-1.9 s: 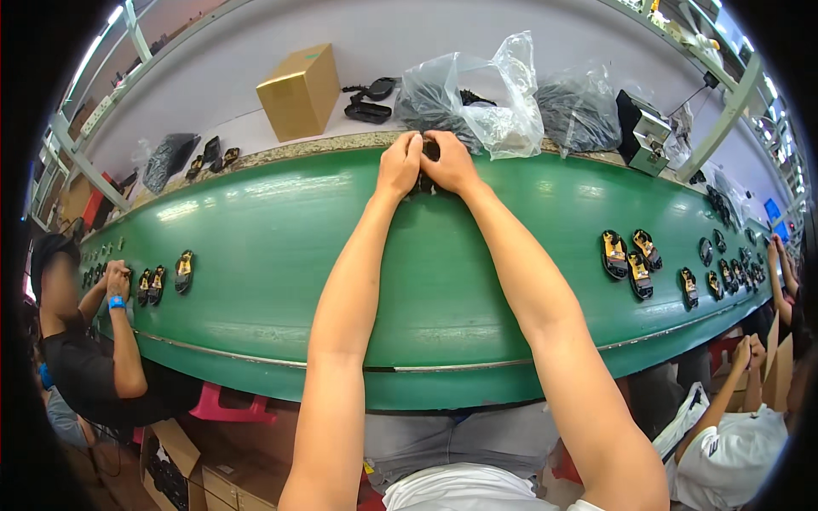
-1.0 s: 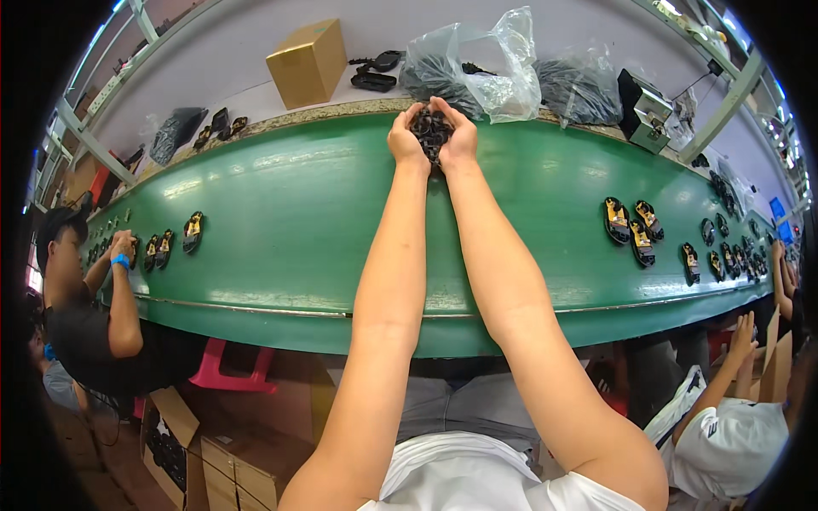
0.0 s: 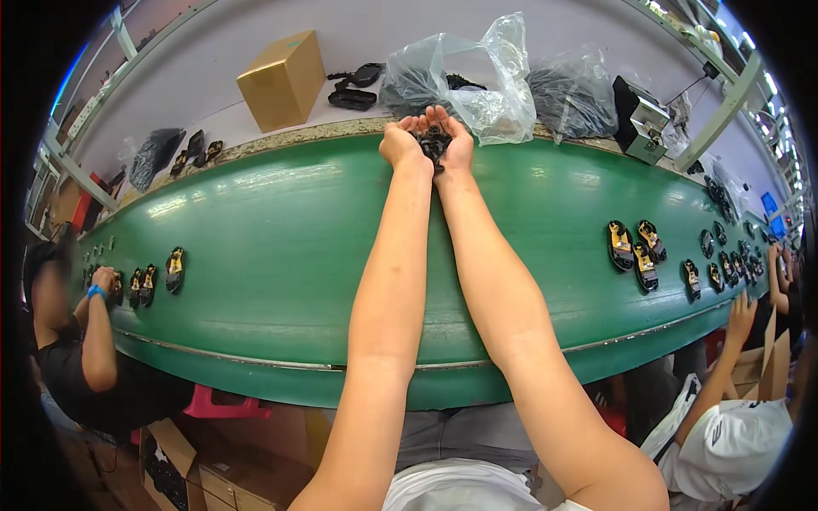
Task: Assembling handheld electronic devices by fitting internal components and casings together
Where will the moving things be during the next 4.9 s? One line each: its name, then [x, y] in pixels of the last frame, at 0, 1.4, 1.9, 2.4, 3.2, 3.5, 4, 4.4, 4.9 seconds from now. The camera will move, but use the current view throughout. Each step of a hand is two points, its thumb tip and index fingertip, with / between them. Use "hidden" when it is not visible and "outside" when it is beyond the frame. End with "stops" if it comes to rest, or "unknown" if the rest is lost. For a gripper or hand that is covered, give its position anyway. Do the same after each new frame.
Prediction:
bunch of black plastic scroll wheels: [433, 143] hidden hidden hidden [456, 159] [442, 147] [449, 148] [456, 149] [462, 151]
left hand: [392, 126]/[406, 116] [425, 122]/[430, 115] [441, 121]/[435, 112] [439, 131]/[450, 131] [432, 130]/[442, 124] [432, 126]/[444, 120] [443, 128]/[445, 118] [447, 129]/[452, 120] [451, 127]/[461, 124]
right hand: [450, 117]/[435, 108] [429, 124]/[421, 125] [467, 121]/[454, 118] [439, 139]/[439, 132] [470, 130]/[455, 126] [446, 131]/[435, 124] [452, 132]/[445, 127] [455, 134]/[454, 131] [470, 127]/[459, 133]

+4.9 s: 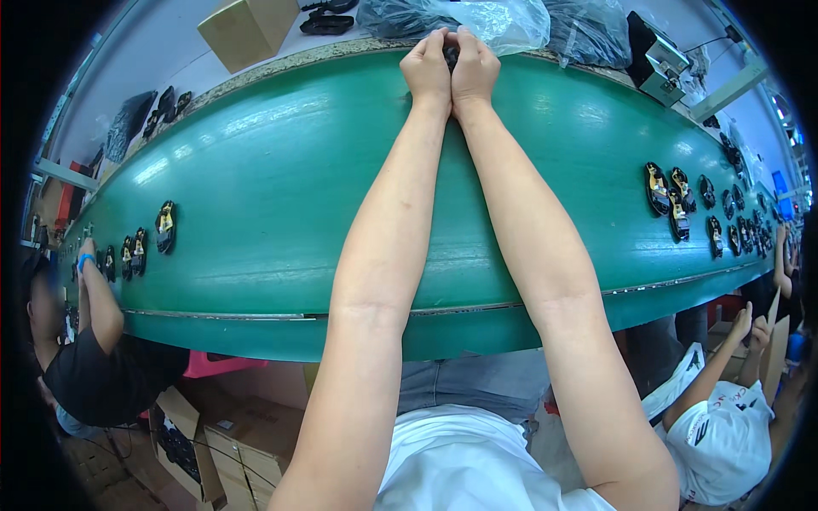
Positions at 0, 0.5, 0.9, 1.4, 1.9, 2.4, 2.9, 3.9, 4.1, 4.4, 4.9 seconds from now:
bunch of black plastic scroll wheels: [451, 56] [455, 57] [456, 111] [466, 111] hidden hidden hidden hidden hidden hidden [334, 136]
left hand: [437, 31]/[449, 28] [442, 36]/[456, 42] [449, 39]/[452, 51] [449, 43]/[454, 57] [456, 45]/[462, 54] [454, 46]/[458, 57] [453, 46]/[458, 59] [453, 46]/[462, 59] [431, 49]/[443, 63] [324, 68]/[339, 73] [342, 152]/[335, 109]
right hand: [459, 30]/[447, 38] [460, 30]/[454, 45] [463, 35]/[460, 52] [466, 48]/[468, 55] [468, 48]/[467, 57] [467, 48]/[465, 59] [466, 48]/[465, 59] [474, 53]/[473, 60] [451, 54]/[451, 60] [339, 65]/[344, 73] [375, 163]/[373, 123]

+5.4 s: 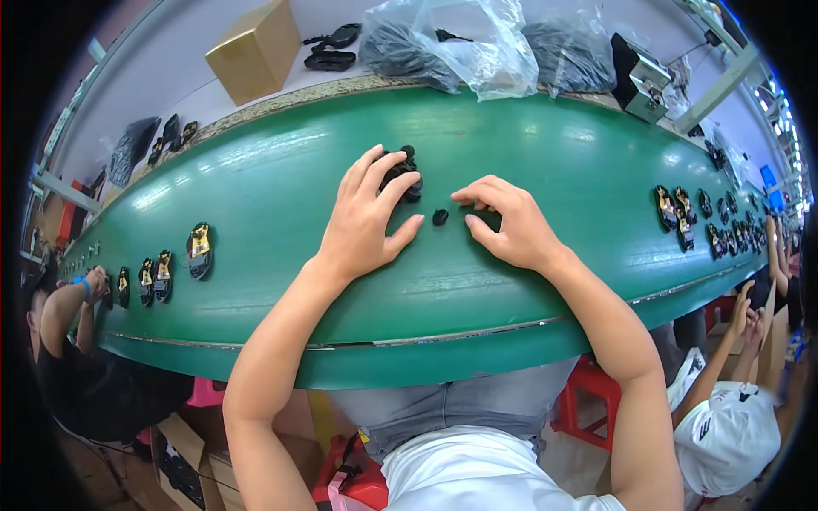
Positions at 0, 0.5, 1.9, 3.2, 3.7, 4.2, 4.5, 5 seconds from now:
bunch of black plastic scroll wheels: [401, 176] [390, 179] [390, 179] [405, 216] [434, 211] [467, 207] [456, 218] [444, 200]
left hand: [413, 217]/[413, 175] outside/[555, 487] [369, 189]/[368, 165] [425, 242]/[416, 175] [422, 235]/[428, 184] [462, 240]/[469, 184] [538, 407]/[575, 313] outside
right hand: [467, 224]/[459, 196] [460, 219]/[458, 208] [480, 188]/[510, 204] [401, 216]/[422, 189] [394, 220]/[422, 196] [450, 220]/[461, 193] [463, 221]/[472, 195] [446, 207]/[458, 181]

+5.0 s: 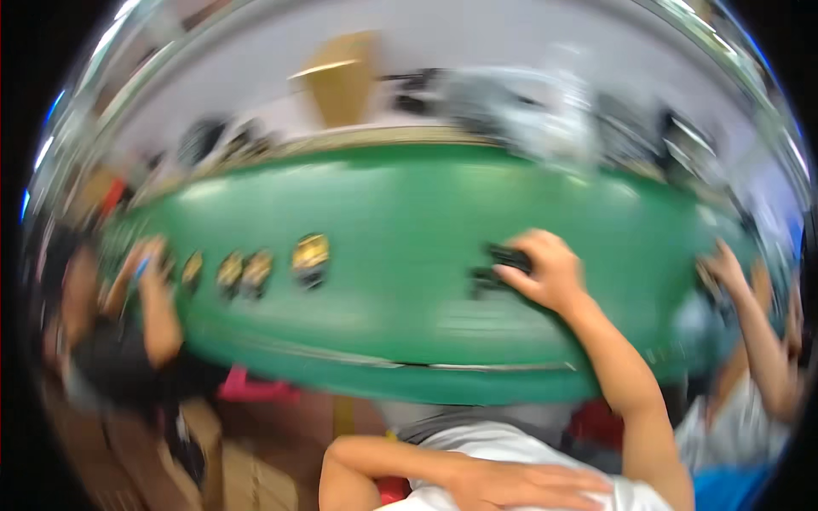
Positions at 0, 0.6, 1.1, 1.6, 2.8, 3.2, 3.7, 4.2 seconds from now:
bunch of black plastic scroll wheels: [504, 266] [494, 269] [497, 267] [497, 266] [498, 278] stops
left hand: outside [458, 278]/[469, 255] [463, 283]/[473, 260] [452, 247]/[457, 215] [494, 304]/[512, 243] [497, 301]/[515, 244] unknown
right hand: [504, 271]/[516, 251] [496, 274]/[511, 251] [502, 268]/[514, 250] [501, 267]/[515, 248] [516, 263]/[526, 251] stops

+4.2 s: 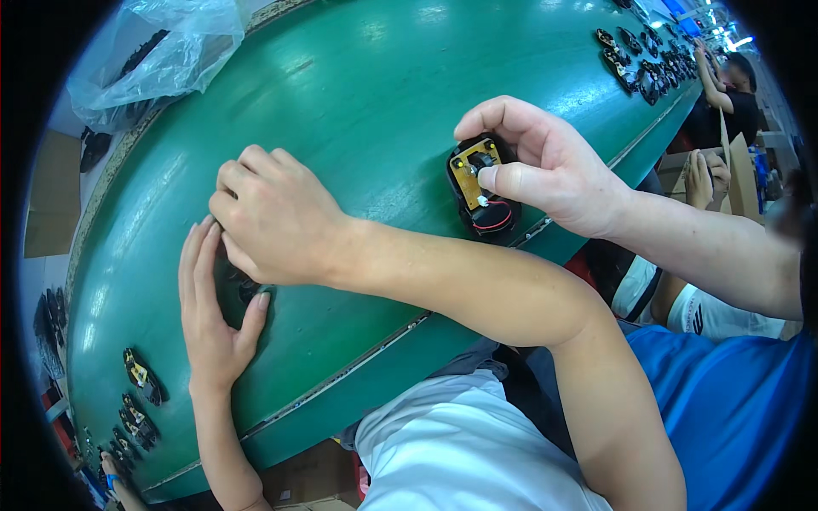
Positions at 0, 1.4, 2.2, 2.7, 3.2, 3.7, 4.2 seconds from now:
bunch of black plastic scroll wheels: [242, 278] [245, 280] [241, 274] [248, 275] [253, 269] [259, 264] [328, 152]

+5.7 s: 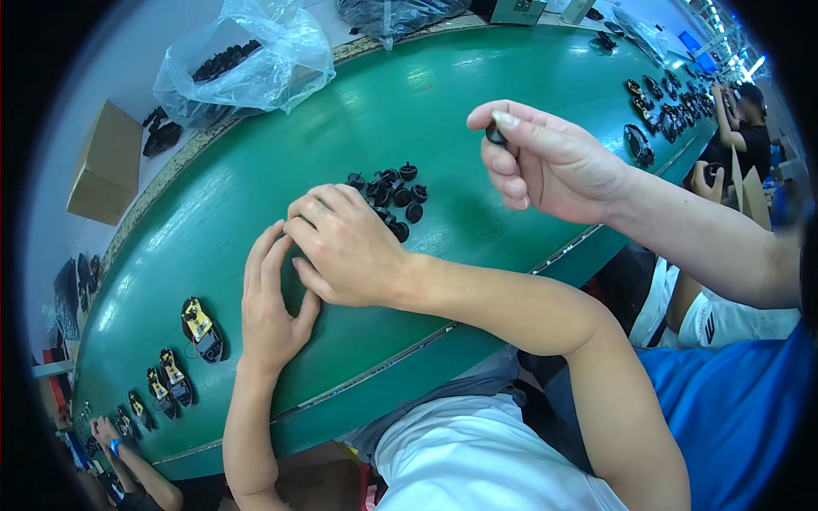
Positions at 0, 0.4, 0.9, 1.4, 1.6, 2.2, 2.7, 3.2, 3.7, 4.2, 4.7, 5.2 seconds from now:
right hand: [304, 261]/[294, 226] [304, 258]/[295, 226] [303, 259]/[297, 227] [302, 258]/[298, 227] [304, 257]/[299, 227] [305, 255]/[300, 224] [303, 255]/[298, 226] [304, 255]/[300, 224] [302, 254]/[302, 226] [305, 255]/[303, 227] [310, 248]/[307, 221] [383, 170]/[389, 119]

